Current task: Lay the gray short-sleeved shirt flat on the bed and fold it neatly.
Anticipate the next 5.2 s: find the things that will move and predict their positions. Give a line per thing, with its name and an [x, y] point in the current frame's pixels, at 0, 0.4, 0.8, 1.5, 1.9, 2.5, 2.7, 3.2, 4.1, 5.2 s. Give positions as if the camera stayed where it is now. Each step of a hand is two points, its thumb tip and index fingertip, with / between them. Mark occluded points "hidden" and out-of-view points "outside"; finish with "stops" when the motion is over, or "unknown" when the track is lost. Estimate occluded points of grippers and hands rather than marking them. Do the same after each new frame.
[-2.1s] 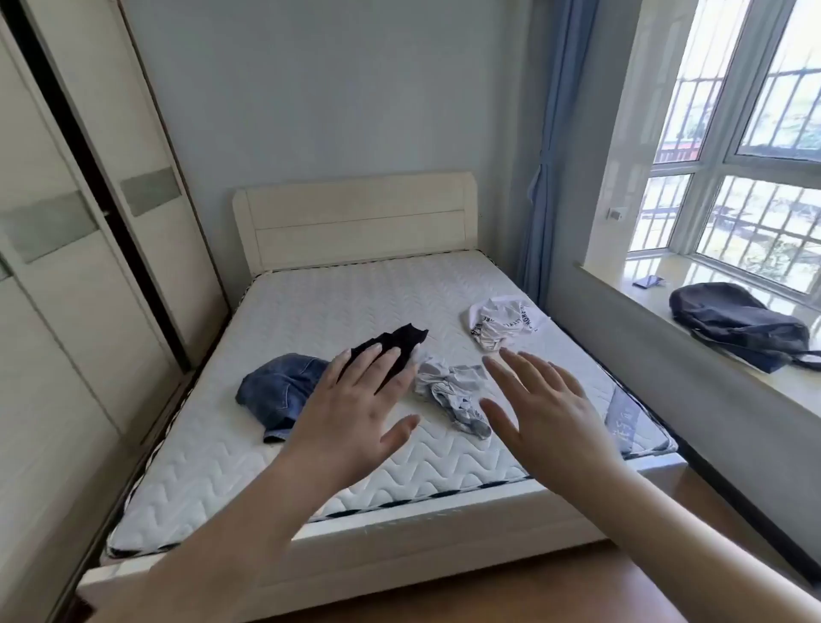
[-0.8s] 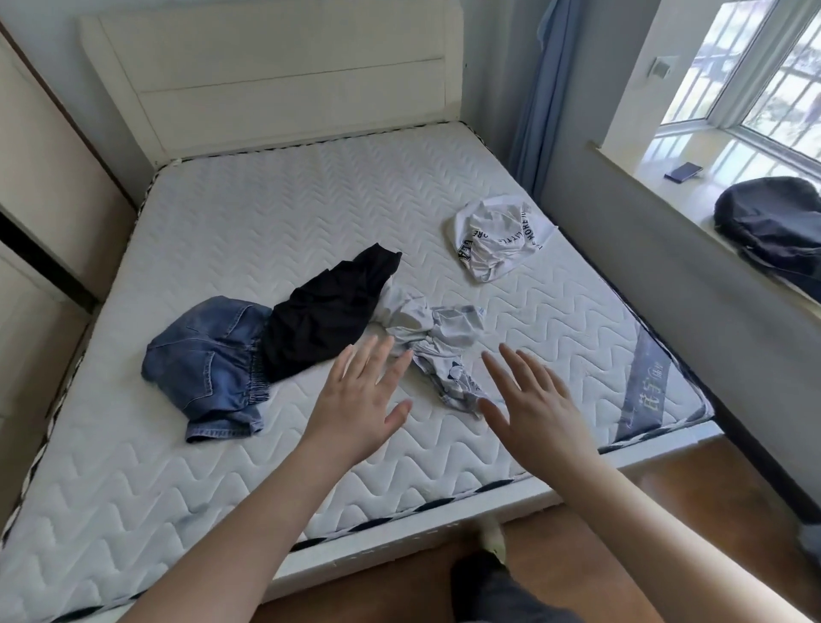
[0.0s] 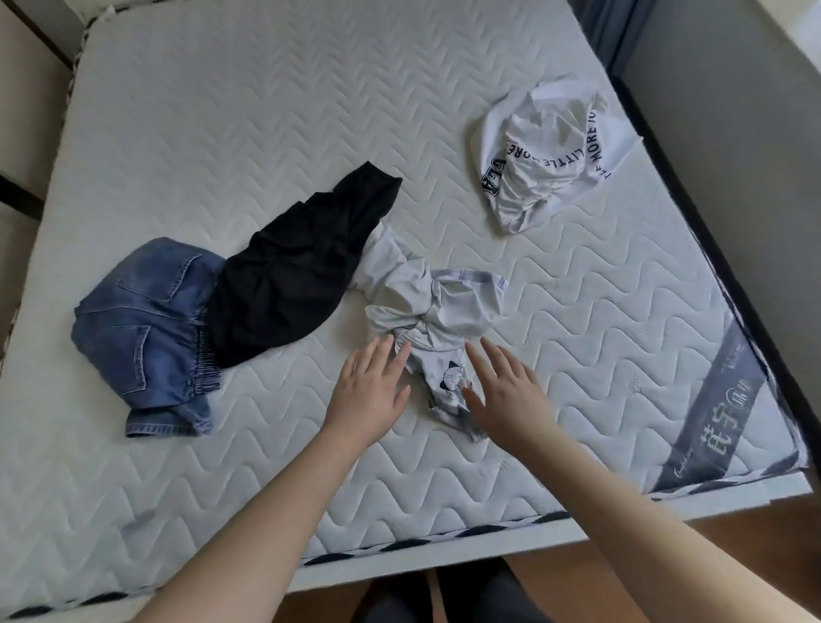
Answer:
gray short-sleeved shirt with plaid collar: [430, 315] [430, 315] [430, 318] [432, 334] [436, 381] [452, 352] [427, 313] [372, 329] [423, 322] [413, 318]
left hand: [405, 385]/[403, 343] [407, 365]/[397, 336] [406, 358]/[402, 361] [385, 351]/[399, 352] [335, 288]/[355, 288] [400, 337]/[394, 286] [302, 208]/[320, 263] [351, 139]/[293, 235] [247, 204]/[229, 206] [387, 71]/[393, 83]
right hand: [464, 382]/[471, 339] [452, 398]/[460, 362] [457, 415]/[462, 396] [482, 381]/[469, 391] [490, 360]/[496, 377] [413, 92]/[373, 116] [457, 28]/[418, 57] [377, 367]/[405, 278] [508, 256]/[508, 237] [372, 372]/[412, 317]

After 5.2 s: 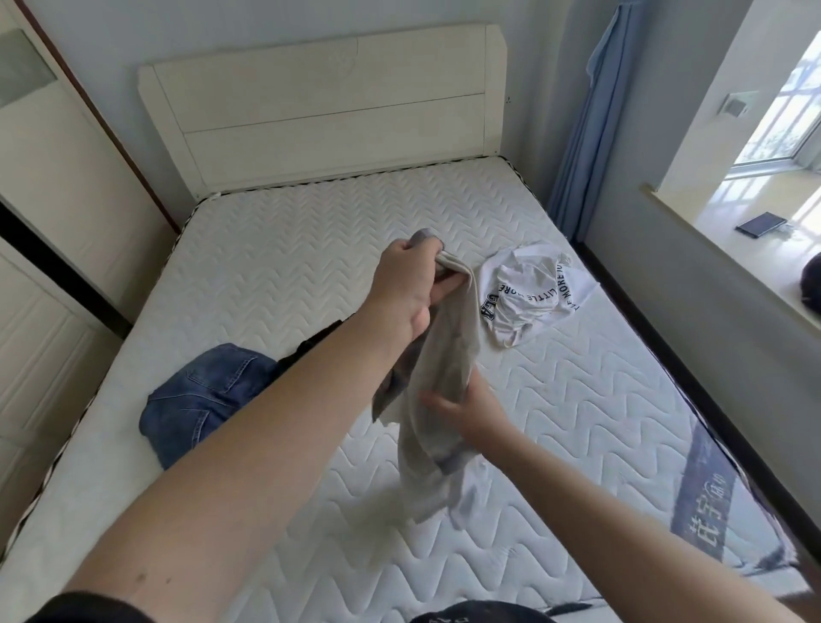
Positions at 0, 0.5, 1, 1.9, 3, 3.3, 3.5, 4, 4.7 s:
gray short-sleeved shirt with plaid collar: [436, 379] [418, 390] [409, 391] [410, 430] [443, 380] [447, 405] [452, 405] [461, 396] [455, 402]
left hand: [438, 246]/[440, 250] [377, 326]/[380, 305] [430, 494]/[418, 447] [412, 348]/[395, 361] [460, 378]/[413, 342] [444, 355]/[440, 366] [457, 355]/[452, 361] [415, 402]/[422, 405] [354, 470]/[358, 464]
right hand: [417, 390]/[438, 368] [460, 293]/[444, 295] [437, 258]/[410, 251] [453, 450]/[438, 392] [460, 298]/[444, 298] [460, 308]/[448, 315] [456, 347]/[460, 354] [512, 311]/[511, 320] [560, 262]/[557, 258]

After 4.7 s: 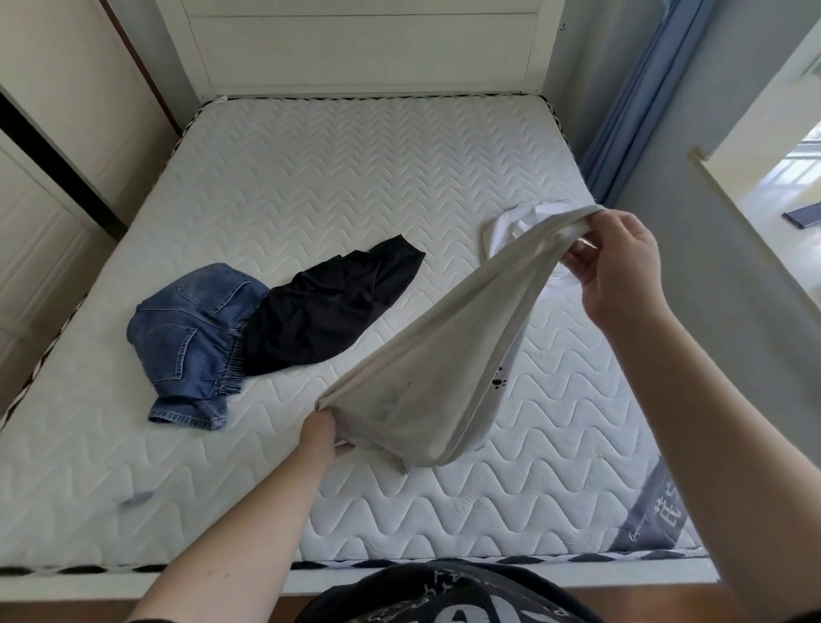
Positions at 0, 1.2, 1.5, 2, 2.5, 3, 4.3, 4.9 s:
gray short-sleeved shirt with plaid collar: [443, 360] [432, 452] [441, 444] [451, 413] [449, 181] [449, 214] [439, 424] [438, 422]
left hand: [331, 410]/[336, 405] [243, 442]/[262, 438] [288, 404]/[296, 398] [329, 318]/[328, 331] outside [281, 192]/[286, 183] [295, 567]/[303, 558] [348, 570]/[357, 539]
right hand: [589, 220]/[587, 215] [650, 565]/[649, 558] [640, 557]/[628, 540] [615, 389]/[611, 387] [747, 17]/[752, 5] [650, 199]/[647, 195] [592, 589]/[579, 572] [489, 583]/[487, 549]

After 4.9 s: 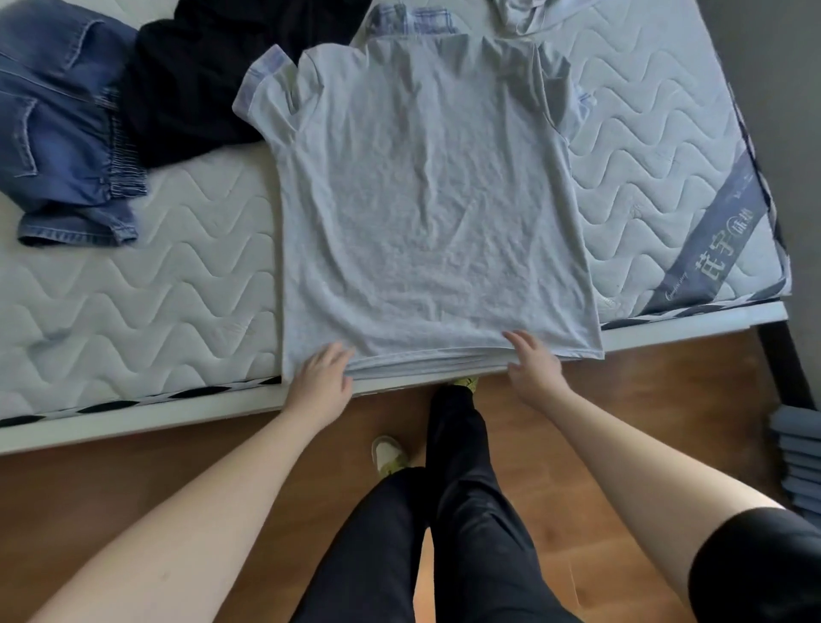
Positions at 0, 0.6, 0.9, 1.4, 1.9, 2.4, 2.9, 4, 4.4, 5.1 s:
gray short-sleeved shirt with plaid collar: [430, 206] [430, 206] [430, 206] [430, 206] [430, 206] [431, 196] [425, 197] [427, 213] [427, 222] [427, 222]
left hand: [346, 373]/[350, 342] [377, 386]/[383, 362] [365, 322]/[369, 295] [308, 176]/[305, 152] [266, 66]/[266, 40] [269, 49]/[263, 55] [209, 81]/[208, 94] [220, 140]/[212, 134] [241, 152]/[229, 129] [468, 120]/[475, 91]
right hand: [512, 362]/[506, 331] [499, 378]/[481, 355] [483, 309]/[468, 285] [434, 182]/[426, 154] [352, 115]/[348, 82] [348, 104]/[336, 71] [341, 112]/[337, 79] [313, 170]/[297, 148] [358, 154]/[351, 124] [556, 126]/[566, 101]

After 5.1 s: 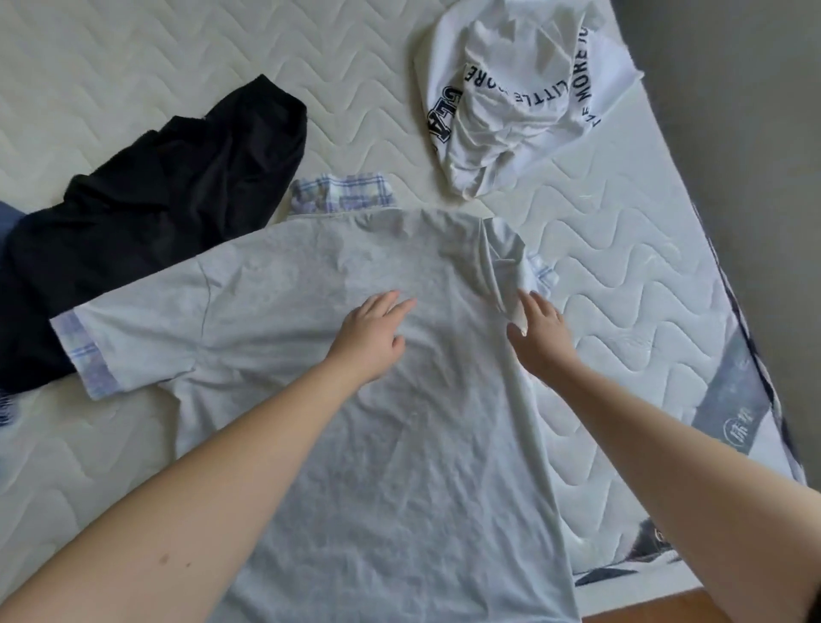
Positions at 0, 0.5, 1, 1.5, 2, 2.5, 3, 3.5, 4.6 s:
gray short-sleeved shirt with plaid collar: [366, 424] [379, 397] [372, 383] [374, 372] [375, 368] [368, 382] [364, 393] [384, 374] [377, 370]
left hand: [401, 331]/[410, 292] [480, 274]/[492, 243] [507, 236]/[492, 225] [489, 234]/[490, 224] [487, 231]/[475, 228] [480, 249]/[466, 254] [445, 240]/[449, 232] [460, 195]/[452, 203] [486, 227]/[482, 216]
right hand: [511, 326]/[522, 290] [539, 274]/[557, 258] [579, 331]/[590, 339] [553, 265]/[554, 257] [563, 297]/[570, 305] [570, 350]/[584, 357] [543, 263]/[555, 233] [566, 237]/[559, 244] [551, 323]/[572, 336]

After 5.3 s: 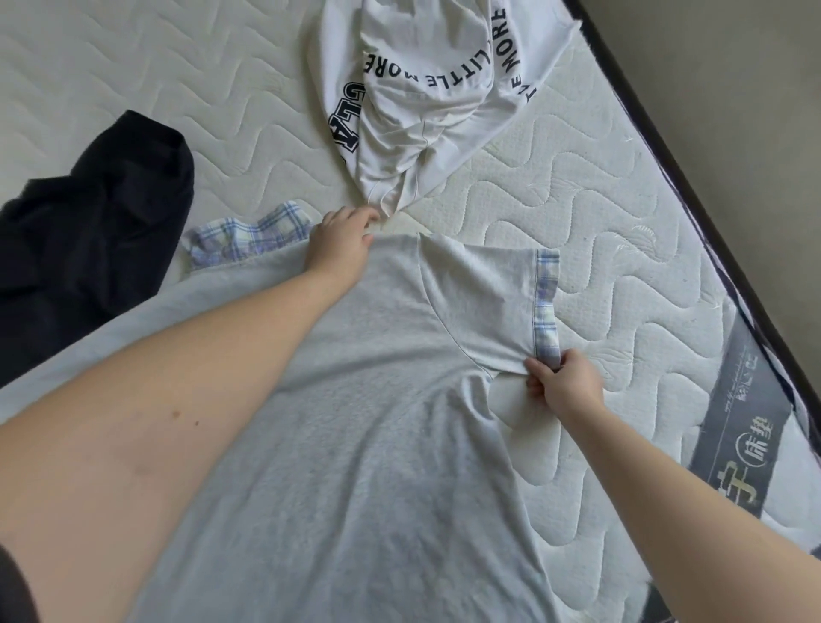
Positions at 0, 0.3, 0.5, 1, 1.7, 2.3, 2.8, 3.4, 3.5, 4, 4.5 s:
gray short-sleeved shirt with plaid collar: [327, 443] [318, 466] [318, 466] [318, 466] [314, 474] [299, 459] [296, 452] [321, 431] [313, 433] [308, 427] [320, 433]
left hand: [364, 233]/[371, 216] [255, 282]/[264, 259] [195, 308]/[183, 263] [185, 360]/[166, 315] [113, 348]/[104, 346] [54, 326]/[67, 330] [91, 313]/[84, 305] [203, 236]/[203, 222] [195, 235]/[197, 227] [201, 270]/[210, 257] [220, 261]/[226, 239]
right hand: [527, 359]/[544, 368] [522, 352]/[557, 361] [473, 339]/[518, 327] [213, 332]/[207, 292] [176, 334]/[178, 318] [172, 271]/[176, 269] [235, 228]/[238, 203] [298, 235]/[287, 202] [297, 229]/[293, 210] [284, 185]/[292, 181] [280, 230]/[290, 220]

